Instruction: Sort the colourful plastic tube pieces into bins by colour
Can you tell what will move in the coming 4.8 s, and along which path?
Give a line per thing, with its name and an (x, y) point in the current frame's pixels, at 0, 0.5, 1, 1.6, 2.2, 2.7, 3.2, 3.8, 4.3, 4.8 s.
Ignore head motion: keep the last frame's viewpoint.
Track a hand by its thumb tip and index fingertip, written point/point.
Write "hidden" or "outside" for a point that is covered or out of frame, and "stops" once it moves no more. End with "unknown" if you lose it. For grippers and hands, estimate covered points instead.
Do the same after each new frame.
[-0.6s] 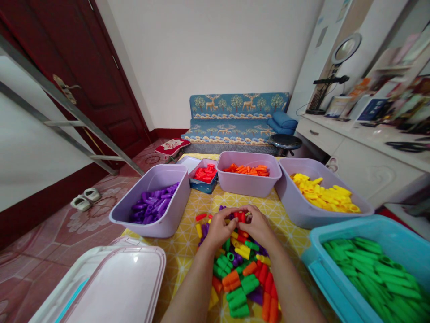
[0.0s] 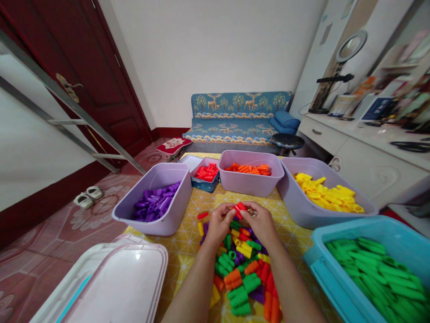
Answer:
red tube piece: (239, 209) (234, 212) (233, 208) (210, 181) hidden hidden hidden hidden hidden hidden
red tube piece: hidden hidden hidden (236, 206) (236, 206) (235, 206) (234, 207) (234, 209) (208, 180) hidden
left hand: (236, 210)/(237, 207) (228, 206)/(230, 204) (233, 208)/(232, 199) (212, 183)/(205, 178) (222, 215)/(220, 205) (225, 219)/(232, 201) (235, 215)/(237, 205) (236, 214)/(236, 210) (210, 180)/(207, 179) (214, 211)/(210, 204)
right hand: (243, 210)/(240, 204) (246, 218)/(243, 215) (243, 208)/(242, 204) (239, 216)/(237, 213) (241, 217)/(238, 210) (234, 221)/(232, 211) (239, 213)/(235, 210) (240, 214)/(236, 211) (239, 216)/(238, 205) (238, 217)/(236, 207)

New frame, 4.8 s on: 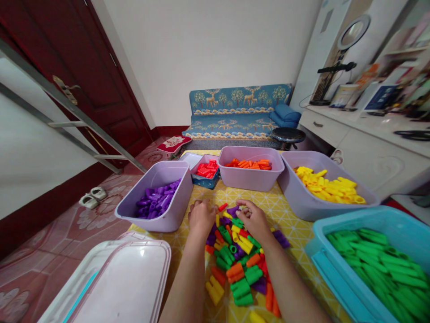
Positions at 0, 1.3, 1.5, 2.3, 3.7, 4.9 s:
red tube piece: (222, 207) (230, 212) (232, 213) (239, 208) hidden hidden
left hand: (215, 207)/(211, 200) (231, 219)/(239, 207) (238, 220)/(243, 213) (237, 212)/(239, 204) (245, 221)/(247, 214) (233, 209)/(236, 210)
right hand: (239, 212)/(237, 203) (243, 207)/(243, 211) (245, 206)/(247, 212) (242, 209)/(240, 206) (250, 221)/(244, 211) (238, 210)/(239, 213)

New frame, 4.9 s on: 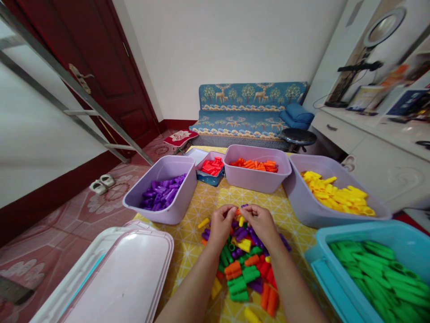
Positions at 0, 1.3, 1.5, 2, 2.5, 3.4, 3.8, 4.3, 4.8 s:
purple tube piece: hidden (246, 207) (246, 207) (246, 207) (245, 206) (191, 184) (161, 190) hidden hidden
purple tube piece: hidden hidden hidden hidden hidden (214, 222) (214, 222) (215, 221) (232, 207)
left hand: (236, 208)/(238, 210) (231, 208)/(233, 204) (235, 208)/(238, 205) (231, 208)/(234, 206) (232, 208)/(235, 206) (190, 186)/(191, 185) (163, 189)/(165, 185) (213, 225)/(216, 213) (235, 210)/(234, 201)
right hand: (241, 210)/(241, 213) (241, 221)/(240, 218) (238, 214)/(236, 208) (271, 182)/(269, 175) (245, 210)/(244, 203) (245, 212)/(244, 209) stops

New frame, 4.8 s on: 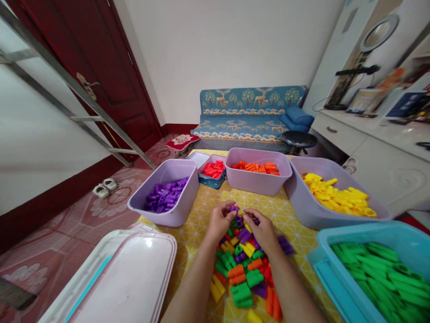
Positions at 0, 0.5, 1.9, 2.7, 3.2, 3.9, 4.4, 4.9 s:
purple tube piece: (234, 209) (242, 212) hidden hidden hidden hidden hidden hidden
purple tube piece: hidden hidden (243, 226) (249, 222) (249, 219) (250, 206) (241, 205) (172, 182)
left hand: (237, 212)/(236, 204) (243, 215)/(243, 208) (218, 194)/(219, 193) (238, 215)/(243, 211) (239, 211)/(240, 219) (240, 205)/(245, 208) (245, 210)/(244, 206) (170, 187)/(177, 178)
right hand: (245, 216)/(244, 211) (245, 217)/(245, 214) (251, 212)/(249, 208) (250, 226)/(247, 214) (248, 223)/(250, 219) (253, 210)/(253, 201) (247, 214)/(247, 205) (249, 212)/(247, 206)

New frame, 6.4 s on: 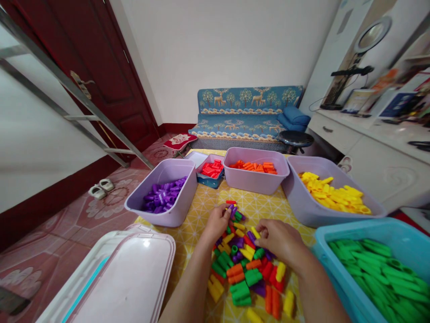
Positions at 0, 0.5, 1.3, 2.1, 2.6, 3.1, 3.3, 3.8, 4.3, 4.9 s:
purple tube piece: hidden hidden (244, 211) (208, 187) (159, 190) hidden hidden hidden hidden hidden
red tube piece: hidden hidden (238, 228) (238, 228) (238, 228) (238, 228) (240, 224) (247, 211) (254, 207) (241, 209)
left hand: (231, 210)/(236, 209) (233, 211)/(236, 209) (236, 209)/(238, 203) (208, 189)/(207, 187) (163, 192)/(162, 187) (217, 196)/(220, 197) (228, 203)/(230, 204) (244, 212)/(240, 208) (233, 204)/(235, 211) (243, 211)/(243, 205)
right hand: (260, 241)/(258, 234) (245, 230)/(244, 218) (245, 215)/(246, 206) (246, 214)/(246, 202) (247, 212)/(245, 206) (240, 233)/(237, 225) (247, 224)/(242, 224) (244, 212)/(244, 210) (259, 207)/(258, 208) (247, 211)/(247, 206)

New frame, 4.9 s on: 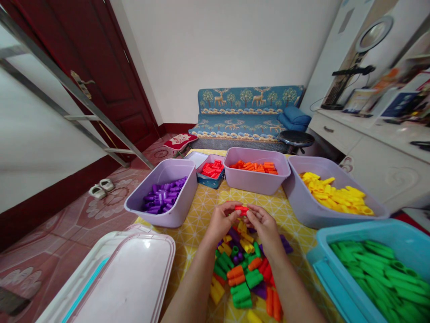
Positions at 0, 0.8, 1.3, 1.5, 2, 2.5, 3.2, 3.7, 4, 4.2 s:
red tube piece: (231, 203) (231, 203) (237, 211) (239, 214) (245, 222) (248, 216) (242, 214) (215, 175) hidden hidden
left hand: (243, 212)/(244, 206) (234, 209)/(233, 194) (233, 225)/(243, 220) (238, 223)/(245, 219) (238, 219)/(243, 217) (237, 220)/(243, 215) (246, 219)/(245, 210) (215, 173)/(216, 173) (230, 193)/(226, 183) (240, 214)/(237, 202)
right hand: (248, 211)/(247, 206) (251, 212)/(250, 208) (247, 223)/(243, 208) (252, 228)/(241, 212) (250, 226)/(243, 218) (248, 222)/(245, 215) (249, 211)/(251, 225) (247, 212)/(244, 218) stops

